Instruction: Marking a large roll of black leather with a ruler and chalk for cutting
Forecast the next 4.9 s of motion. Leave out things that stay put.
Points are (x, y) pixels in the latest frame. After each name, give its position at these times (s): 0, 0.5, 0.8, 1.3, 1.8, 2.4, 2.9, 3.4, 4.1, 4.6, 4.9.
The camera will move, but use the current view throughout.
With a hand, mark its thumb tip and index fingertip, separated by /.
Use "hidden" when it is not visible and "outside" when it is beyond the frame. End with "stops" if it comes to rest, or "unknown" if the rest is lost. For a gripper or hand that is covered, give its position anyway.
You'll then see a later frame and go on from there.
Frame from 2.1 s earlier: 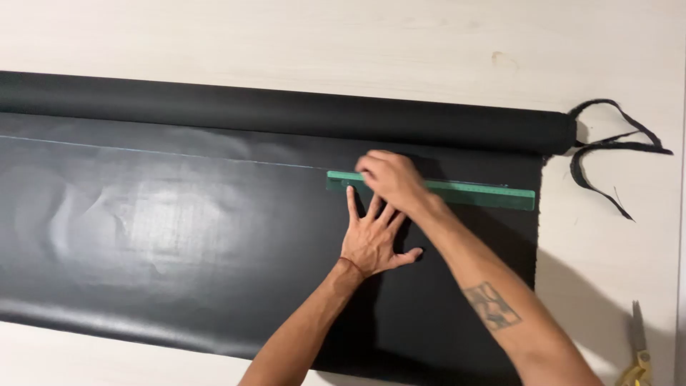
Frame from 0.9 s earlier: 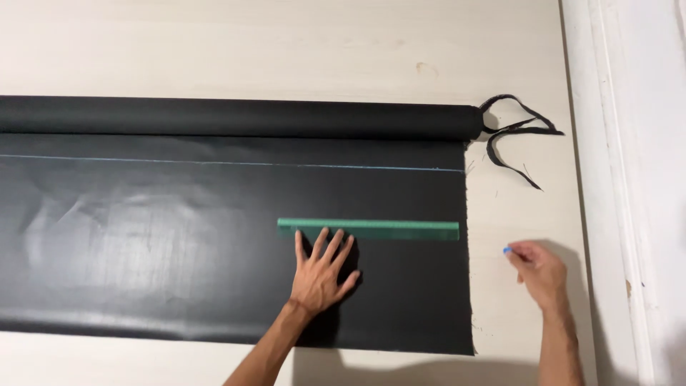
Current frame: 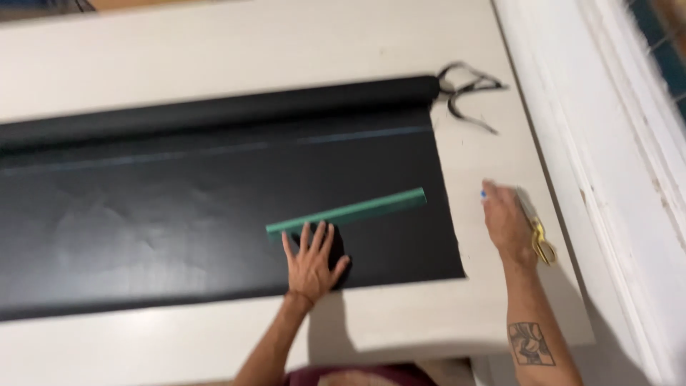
green transparent ruler: (346, 214) (374, 197) (407, 177) (405, 174) (404, 176) (405, 175) (404, 174) (402, 171) (396, 171) stops
small blue tailor's chalk: (483, 194) (456, 203) (441, 206) (447, 199) (446, 202) (447, 201) (441, 190) (391, 168) stops
left hand: (347, 258)/(333, 227) (375, 239)/(358, 207) (407, 219)/(390, 187) (386, 208)/(369, 181) stops
right hand: (487, 202)/(484, 184) (457, 205)/(462, 199) (441, 203)/(444, 202) (448, 193)/(451, 191) (447, 195)/(449, 194) (447, 194)/(451, 192) (440, 188)/(444, 184) (392, 165)/(389, 162) (387, 166)/(383, 163) stops

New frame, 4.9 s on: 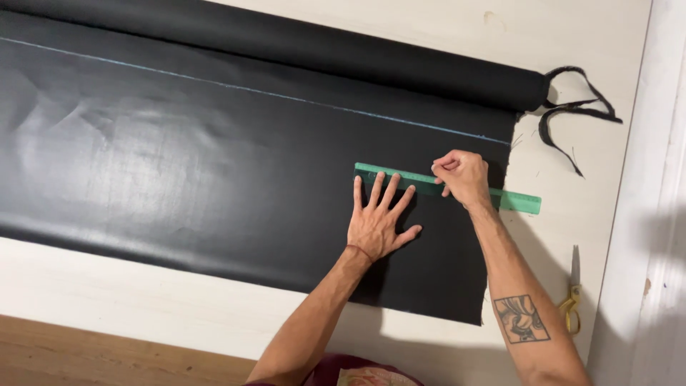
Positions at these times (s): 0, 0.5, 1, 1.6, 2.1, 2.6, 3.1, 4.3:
green transparent ruler: (447, 189) (447, 190) (445, 191) (437, 189) (434, 190) (438, 195) (379, 209) (256, 216)
small blue tailor's chalk: (433, 167) (443, 156) (376, 157) (364, 157) (363, 156) (364, 152) (433, 221) (294, 223)
left hand: (421, 228)/(414, 188) (421, 230)/(414, 189) (417, 241)/(410, 195) (412, 240)/(408, 192) (412, 239)/(407, 192) (413, 242)/(408, 191) (345, 248)/(344, 199) (186, 267)/(194, 222)
right hand: (435, 170)/(432, 162) (446, 153)/(448, 147) (376, 161)/(377, 152) (364, 160)/(363, 155) (363, 159)/(364, 153) (364, 153)/(367, 146) (433, 223)/(437, 218) (294, 217)/(294, 217)

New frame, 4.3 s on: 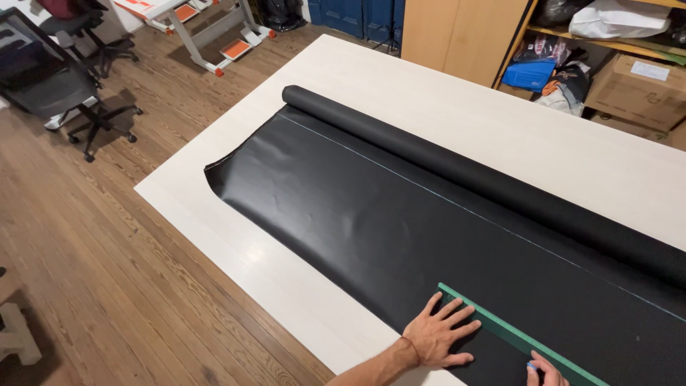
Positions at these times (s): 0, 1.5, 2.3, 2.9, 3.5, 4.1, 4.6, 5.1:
green transparent ruler: (520, 342) (589, 328) (585, 311) (586, 311) (584, 308) (576, 302) stops
small blue tailor's chalk: (531, 367) (634, 380) (643, 370) (646, 369) (564, 293) (562, 287) stops
left hand: (472, 360)/(481, 322) (541, 353)/(542, 310) (537, 336)/(540, 295) (538, 335)/(542, 294) (538, 333)/(541, 293) stops
right hand: (533, 361)/(531, 360) (631, 378)/(630, 376) (641, 365)/(639, 365) (644, 365)/(641, 365) (565, 296)/(567, 290) (563, 288)/(561, 284) stops

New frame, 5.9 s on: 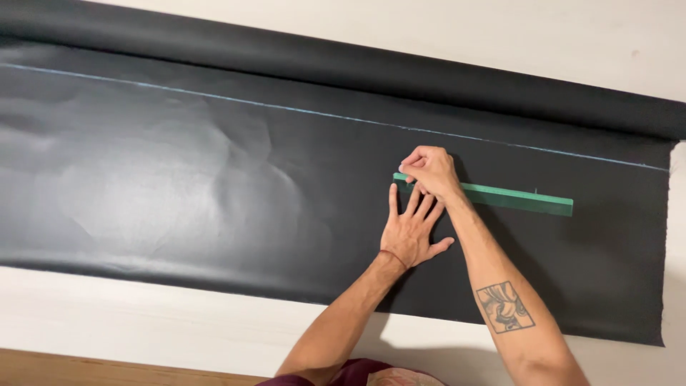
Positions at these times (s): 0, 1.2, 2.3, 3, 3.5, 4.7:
green transparent ruler: (482, 195) (482, 197) (339, 184) (341, 174) (344, 173) (335, 171)
small blue tailor's chalk: (402, 168) (397, 169) (397, 217) (399, 208) (399, 206) (327, 157)
left hand: (453, 241)/(445, 198) (452, 242)/(446, 196) (299, 230)/(296, 185) (301, 221)/(299, 176) (302, 220)/(300, 173) (303, 215)/(301, 171)
right hand: (400, 169)/(401, 164) (396, 172)/(395, 166) (394, 216)/(396, 214) (397, 208)/(398, 206) (397, 206)/(398, 204) (326, 160)/(327, 150)

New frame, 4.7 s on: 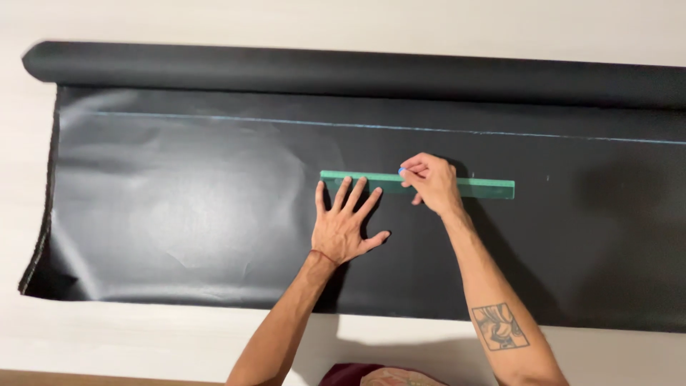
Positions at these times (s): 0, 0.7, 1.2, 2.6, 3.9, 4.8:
green transparent ruler: (417, 186) (410, 185) (411, 185) (408, 188) (409, 203) (282, 200)
small blue tailor's chalk: (402, 170) (401, 167) (401, 169) (327, 164) (495, 242) (365, 224)
left hand: (388, 232)/(382, 189) (386, 232)/(379, 189) (387, 231)/(380, 188) (386, 234)/(378, 190) (382, 248)/(371, 203) (241, 247)/(235, 203)
right hand: (402, 174)/(400, 164) (399, 171)/(400, 164) (403, 172)/(402, 166) (323, 170)/(327, 161) (497, 242)/(496, 238) (367, 226)/(362, 222)

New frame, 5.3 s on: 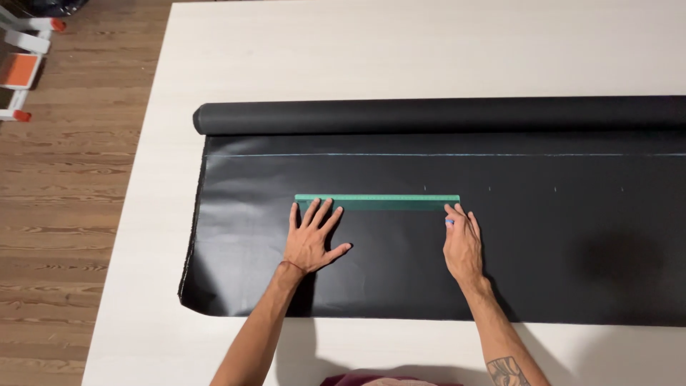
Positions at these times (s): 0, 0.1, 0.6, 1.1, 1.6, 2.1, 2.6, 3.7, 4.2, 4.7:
small blue tailor's chalk: (449, 221) (449, 219) (450, 219) (452, 217) (453, 217) (453, 217) (453, 217) (365, 190) stops
right hand: (448, 222)/(447, 220) (448, 220)/(446, 218) (448, 218)/(447, 218) (451, 217)/(450, 215) (452, 218)/(450, 216) (451, 218)/(449, 216) (452, 217)/(450, 215) (364, 191)/(365, 187) stops

